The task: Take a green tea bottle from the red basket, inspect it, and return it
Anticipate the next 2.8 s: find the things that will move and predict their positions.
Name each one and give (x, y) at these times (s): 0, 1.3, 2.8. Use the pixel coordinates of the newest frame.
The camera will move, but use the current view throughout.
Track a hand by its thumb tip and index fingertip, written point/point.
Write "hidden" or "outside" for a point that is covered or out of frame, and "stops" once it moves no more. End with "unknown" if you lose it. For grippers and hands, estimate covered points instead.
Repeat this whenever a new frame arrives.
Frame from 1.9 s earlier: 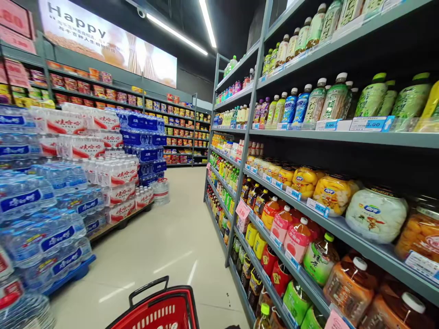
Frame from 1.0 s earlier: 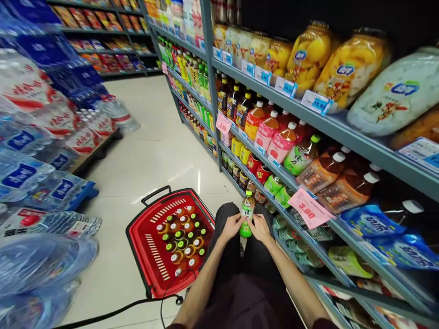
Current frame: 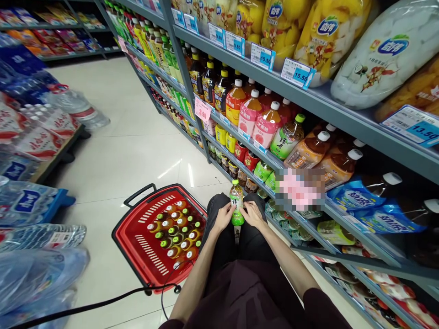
green tea bottle: (237, 204) (223, 202) (243, 207)
left hand: (236, 205)/(238, 203) (223, 201)/(230, 202) (245, 213)/(241, 203)

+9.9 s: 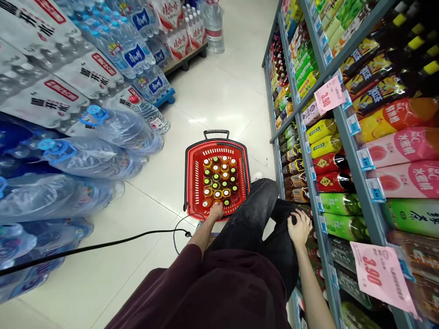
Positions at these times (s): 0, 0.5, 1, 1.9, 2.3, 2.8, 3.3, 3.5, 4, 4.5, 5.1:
green tea bottle: hidden hidden hidden (283, 199) (291, 227) (280, 221) (287, 226) stops
left hand: (224, 211)/(222, 207) (233, 204)/(233, 201) (230, 204)/(230, 202) (286, 194)/(281, 190) (314, 216)/(304, 213) (285, 205)/(287, 208) (291, 225)/(289, 220) (291, 225)/(289, 220) (291, 232)/(291, 223) stops
right hand: (292, 217)/(290, 214) (293, 215)/(291, 214) (293, 216)/(291, 214) (278, 218)/(291, 205) (273, 233)/(280, 223) (272, 229)/(278, 222) (286, 225)/(284, 225) (290, 226)/(284, 224) (293, 226)/(283, 224) stops

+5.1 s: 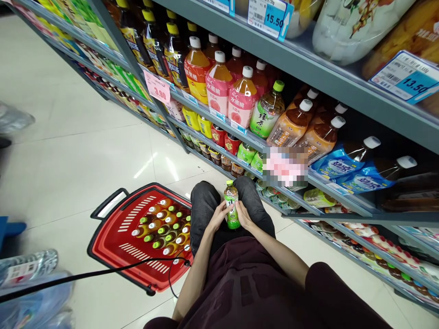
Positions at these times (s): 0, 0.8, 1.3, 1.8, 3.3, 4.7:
green tea bottle: (232, 205) (230, 205) (229, 204) hidden (221, 204) (221, 204)
right hand: (236, 200)/(233, 206) (238, 201)/(232, 204) (235, 203)/(231, 203) (233, 206)/(231, 206) (222, 231)/(226, 216) (222, 232)/(225, 213)

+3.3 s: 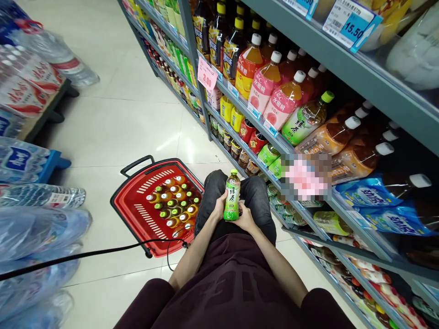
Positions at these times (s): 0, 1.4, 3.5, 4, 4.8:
green tea bottle: (232, 196) (232, 195) (244, 201) (241, 199) (255, 197)
left hand: (228, 188)/(238, 192) (228, 189)/(235, 190) (239, 200)/(244, 191) (242, 198)/(238, 188) (233, 191)/(239, 188)
right hand: (227, 221)/(234, 209) (226, 222)/(233, 205) (250, 197)/(235, 202) (245, 197)/(234, 201) (259, 195)/(248, 199)

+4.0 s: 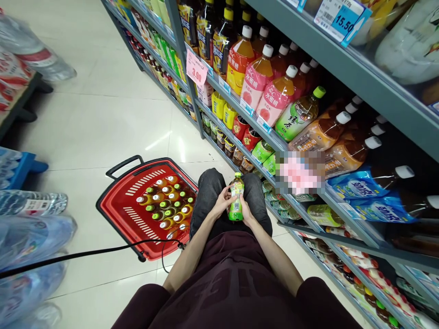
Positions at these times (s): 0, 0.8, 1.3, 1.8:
green tea bottle: (236, 197) (250, 195) (250, 194) (233, 195)
left hand: (237, 197)/(233, 186) (227, 189)/(234, 186) (228, 190)/(233, 186) (235, 195)/(234, 186)
right hand: (240, 195)/(229, 199) (254, 192)/(243, 197) (255, 192)/(244, 196) (227, 206)/(233, 197)

